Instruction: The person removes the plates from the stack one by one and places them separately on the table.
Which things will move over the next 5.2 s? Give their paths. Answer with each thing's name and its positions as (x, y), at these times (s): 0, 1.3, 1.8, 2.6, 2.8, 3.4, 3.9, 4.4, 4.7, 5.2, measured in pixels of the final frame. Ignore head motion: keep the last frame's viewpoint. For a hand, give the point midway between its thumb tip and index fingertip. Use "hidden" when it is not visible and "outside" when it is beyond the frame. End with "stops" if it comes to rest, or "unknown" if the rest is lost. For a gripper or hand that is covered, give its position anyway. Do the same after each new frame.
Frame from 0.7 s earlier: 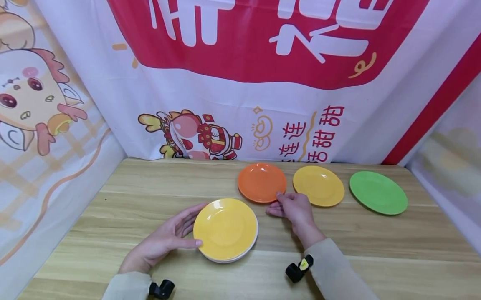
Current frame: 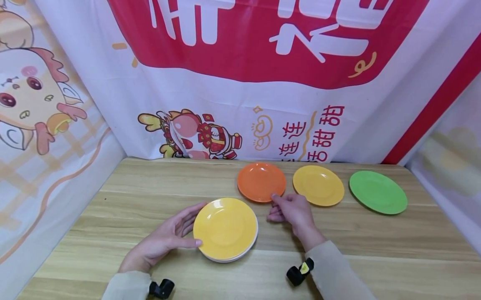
large yellow plate: (225, 228) (226, 229) (226, 229) (226, 228) (227, 228) (230, 227) (231, 228) (235, 229) (238, 228) (240, 228)
right hand: (270, 198) (249, 225) (249, 225) (249, 225) (249, 225) (251, 223) (252, 224) (255, 223) (258, 221) (260, 220)

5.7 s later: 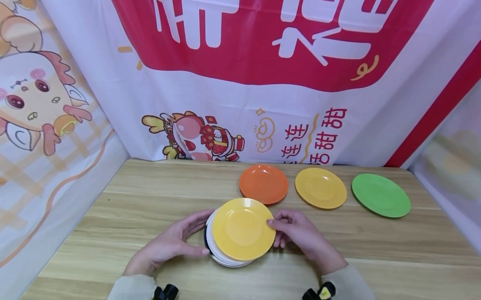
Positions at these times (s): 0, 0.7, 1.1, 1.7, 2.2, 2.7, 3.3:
large yellow plate: (244, 229) (247, 223) (251, 216) (281, 198) (300, 206) (316, 212) (337, 219)
right hand: (264, 223) (266, 219) (271, 212) (302, 203) (320, 212) (336, 220) (357, 229)

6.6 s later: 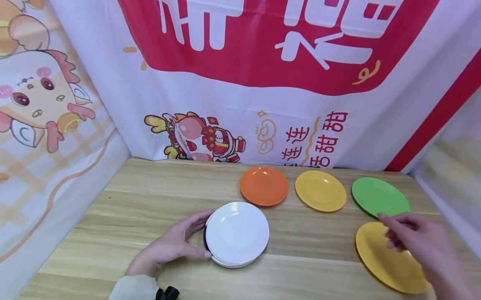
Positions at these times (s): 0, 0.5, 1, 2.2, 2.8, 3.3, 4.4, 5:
plain white plate: (238, 232) (238, 232) (239, 234) (239, 235) (240, 234) (243, 236) (250, 236) (297, 233)
right hand: (374, 222) (300, 221) (267, 226) (260, 232) (262, 231) (263, 231) (270, 227) (316, 232)

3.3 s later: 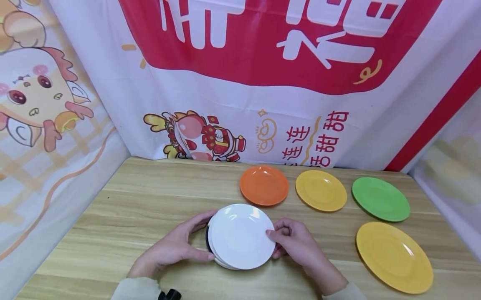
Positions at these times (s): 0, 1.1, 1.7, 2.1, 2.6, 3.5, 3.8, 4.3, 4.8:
plain white plate: (243, 237) (251, 236) (298, 233) (311, 242) (314, 247) stops
right hand: (264, 231) (271, 228) (317, 232) (331, 240) (335, 247) (286, 224) (265, 228) (253, 236) (253, 236)

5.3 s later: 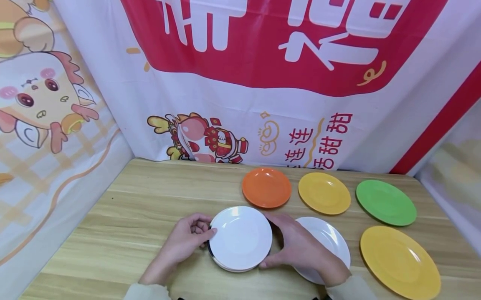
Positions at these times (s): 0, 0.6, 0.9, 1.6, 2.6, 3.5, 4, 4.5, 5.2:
plain white plate: (240, 238) (240, 238) (240, 237) (240, 238) (228, 232) (208, 193) (207, 182) (210, 186) (212, 188)
left hand: (211, 226) (211, 226) (212, 228) (211, 226) (203, 221) (180, 197) (182, 189) (186, 192) (189, 192)

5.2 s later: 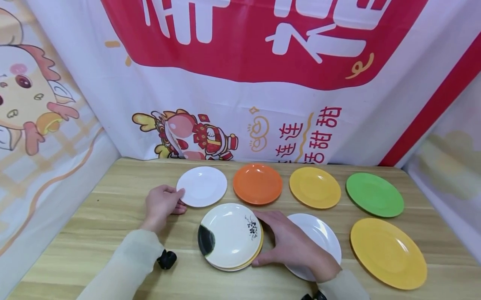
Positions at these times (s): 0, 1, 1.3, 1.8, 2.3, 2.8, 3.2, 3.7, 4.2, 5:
left hand: (179, 191) (176, 182) (182, 190) (197, 218) (201, 226) (201, 229) (201, 229) (201, 227) (202, 228) (202, 224)

